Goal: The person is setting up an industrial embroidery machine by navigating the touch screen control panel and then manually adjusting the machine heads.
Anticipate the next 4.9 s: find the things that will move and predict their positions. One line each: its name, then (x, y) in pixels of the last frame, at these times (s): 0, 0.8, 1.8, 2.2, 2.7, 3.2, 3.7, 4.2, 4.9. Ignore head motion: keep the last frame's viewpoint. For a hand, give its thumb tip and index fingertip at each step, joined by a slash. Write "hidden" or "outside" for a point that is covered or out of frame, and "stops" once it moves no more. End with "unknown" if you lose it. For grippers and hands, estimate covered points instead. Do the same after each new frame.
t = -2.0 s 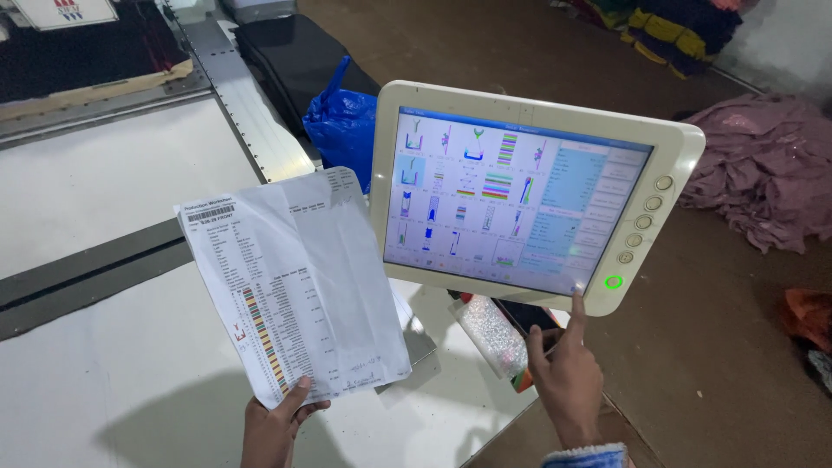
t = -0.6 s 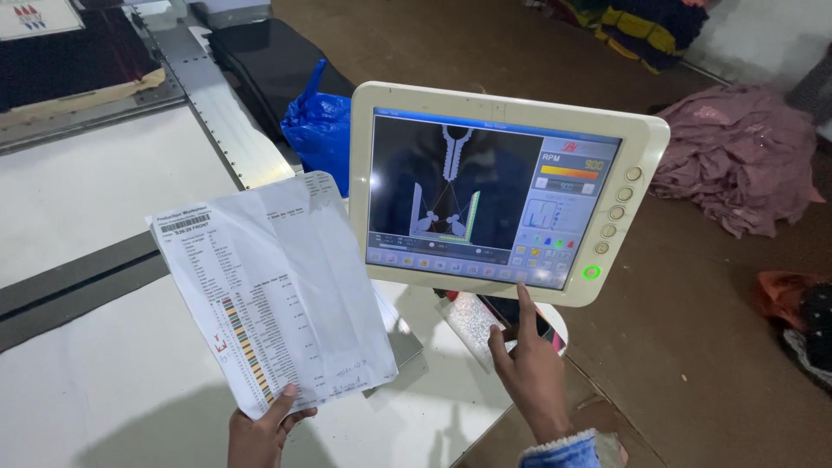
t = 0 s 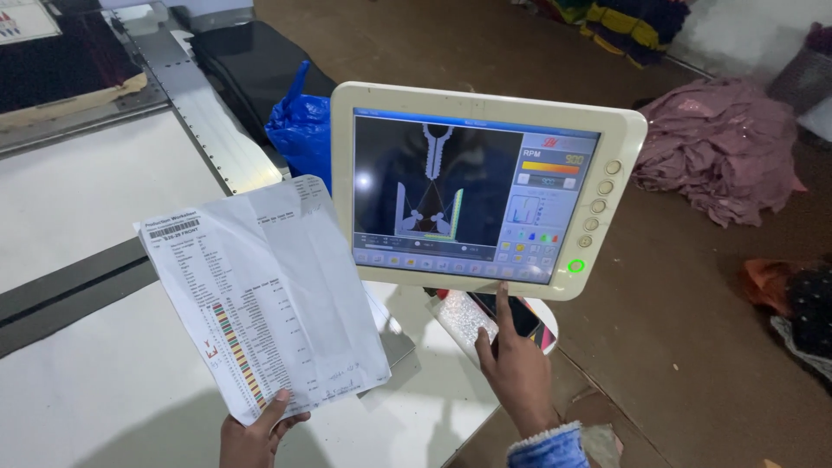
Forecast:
printed paper worksheet: (264, 299) (290, 300) (331, 348) (343, 367) (360, 390) (347, 393) (328, 368) (333, 374) (360, 357)
left hand: (287, 394)/(273, 378) (309, 399)/(299, 380) (308, 414)/(303, 396) (323, 421)/(320, 408) (334, 419)/(331, 408) (318, 418)/(321, 402) (302, 394)/(301, 388) (297, 393)/(298, 379) (335, 396)/(338, 382)
right hand: (481, 332)/(505, 284) (481, 334)/(503, 283) (420, 357)/(417, 366) (423, 373)/(416, 377) (430, 385)/(444, 402) (409, 369)/(436, 388) (392, 350)/(391, 359) (402, 358)/(408, 376) (422, 358)/(415, 358)

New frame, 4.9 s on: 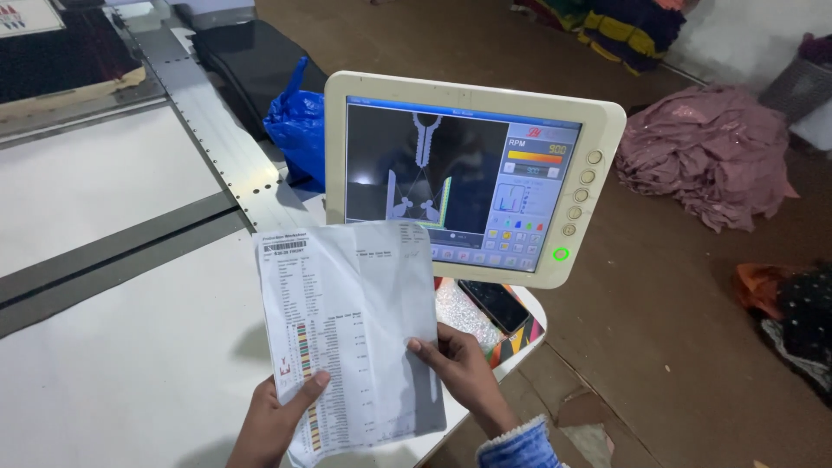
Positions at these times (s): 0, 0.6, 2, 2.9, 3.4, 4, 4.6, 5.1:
printed paper worksheet: (351, 338) (284, 315) (245, 320) (243, 327) (258, 329) (317, 360) (381, 351) (381, 351)
left hand: (325, 375)/(330, 363) (275, 358)/(272, 351) (247, 366)/(247, 362) (243, 371)/(242, 362) (251, 371)/(253, 365) (301, 380)/(301, 376) (306, 417)/(284, 395) outside
right hand: (411, 340)/(404, 341) (467, 306)/(479, 264) (450, 317)/(482, 266) (415, 322)/(442, 265) (423, 320)/(443, 265) (440, 343)/(451, 295) (423, 387)/(417, 351) outside

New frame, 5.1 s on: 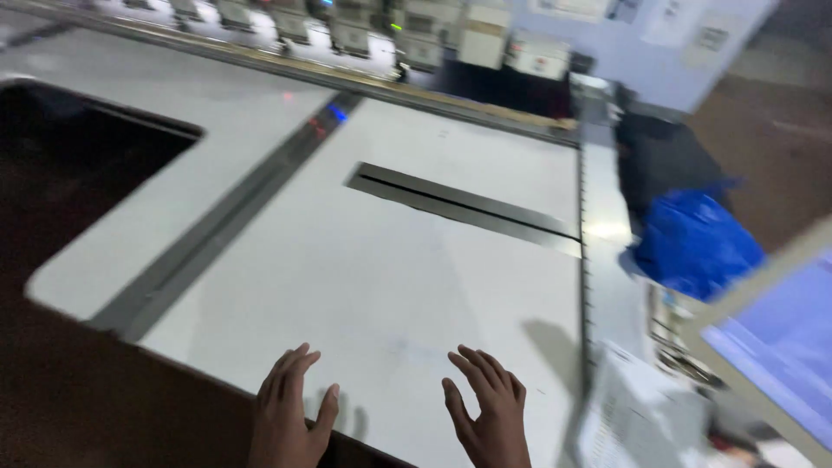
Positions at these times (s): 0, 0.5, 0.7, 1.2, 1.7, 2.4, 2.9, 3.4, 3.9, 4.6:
left hand: (332, 390)/(317, 357) (80, 356)/(66, 329) (20, 310)/(12, 291) outside (36, 114)/(37, 98) (152, 55)/(154, 47) (234, 8)/(236, 4) (267, 14)/(270, 10) (277, 9)/(283, 11) (273, 16)/(275, 20)
right hand: (447, 385)/(448, 359) (170, 321)/(176, 296) (114, 280)/(120, 257) (100, 180)/(113, 166) (129, 162)/(150, 160) (194, 87)/(204, 83) (258, 10)/(260, 9) (279, 11)/(280, 8) (285, 43)/(288, 45) (280, 23)/(281, 23)

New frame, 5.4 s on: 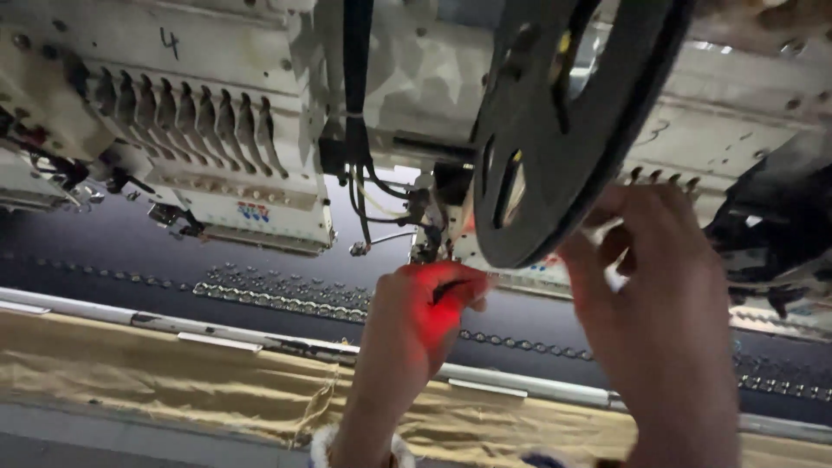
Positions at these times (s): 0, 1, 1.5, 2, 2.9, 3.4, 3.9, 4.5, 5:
thin embroidery thread: (501, 266) (500, 274) (502, 262) (492, 259) (456, 302) (466, 275) (470, 275) (489, 331) (469, 310)
left hand: (484, 282)/(493, 284) (483, 281)/(478, 289) (483, 252)/(494, 265) (489, 253)/(489, 269) (464, 317)/(454, 336) (454, 280)/(455, 299) (458, 275)/(459, 295) (506, 302)/(508, 295) (467, 318)/(474, 316)
right hand: (576, 238)/(580, 233) (527, 272)/(520, 273) (539, 254)/(540, 253) (544, 253)/(556, 282) (482, 345)/(458, 306) (493, 274)/(484, 269) (498, 268)/(492, 260) (484, 384)/(496, 398) (463, 340)/(457, 335)

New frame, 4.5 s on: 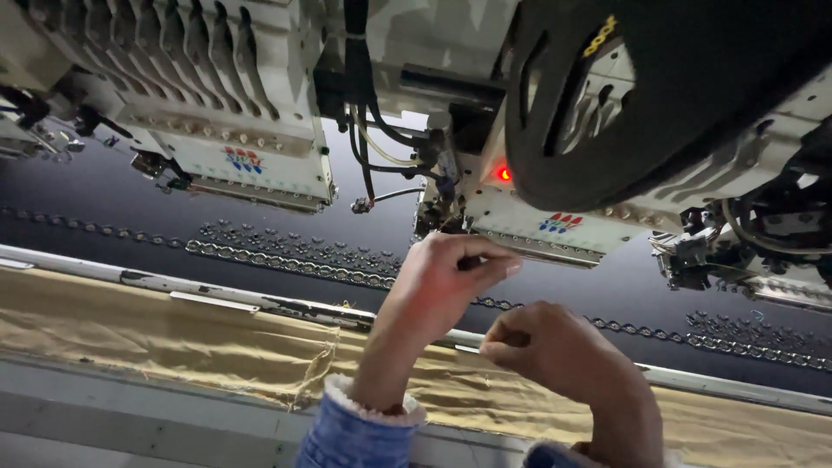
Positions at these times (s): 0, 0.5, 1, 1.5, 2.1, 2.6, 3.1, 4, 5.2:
thin embroidery thread: (501, 299) (478, 276) (483, 243) (483, 232) (492, 237) (490, 239) (488, 241) (489, 239) (442, 305)
left hand: (522, 268)/(523, 261) (476, 284)/(484, 282) (469, 252)/(474, 271) (465, 232)/(469, 256) (478, 242)/(476, 253) (481, 244)/(475, 253) (479, 242)/(468, 253) (480, 240)/(469, 253) (415, 318)/(421, 328)
right hand: (492, 353)/(504, 367) (471, 307)/(464, 301) (511, 248)/(507, 237) (523, 228)/(520, 218) (525, 230)/(521, 224) (522, 231)/(519, 226) (518, 233)/(518, 232) (517, 234)/(517, 232) (478, 311)/(448, 301)

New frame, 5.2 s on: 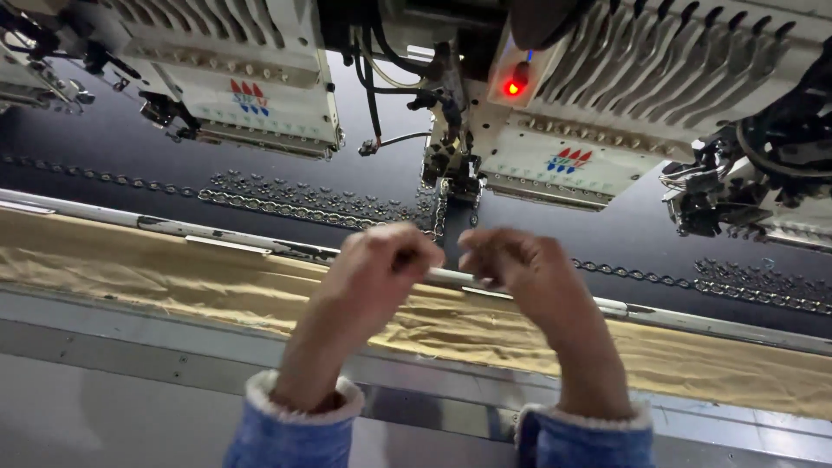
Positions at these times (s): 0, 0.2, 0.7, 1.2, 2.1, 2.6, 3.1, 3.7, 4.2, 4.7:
thin embroidery thread: (451, 250) (452, 258) (464, 234) (481, 253) (460, 251) (452, 237) (465, 234) (459, 242) (452, 236) (486, 205)
left hand: (425, 261)/(432, 271) (447, 283)/(436, 281) (456, 284)/(462, 278) (469, 261)/(489, 249) (461, 260)/(460, 253) (441, 230)/(446, 232) (459, 224)/(456, 277) (447, 242)/(450, 243) (435, 223)/(439, 248) (432, 213)/(418, 237)
right hand: (487, 256)/(458, 247) (462, 244)/(456, 255) (500, 217)/(486, 204) (496, 273)/(487, 274) (456, 250)/(444, 276) (473, 246)/(459, 243) (470, 238)/(458, 245) (471, 242)/(469, 238) (467, 244)/(465, 238) (493, 210)/(495, 213)

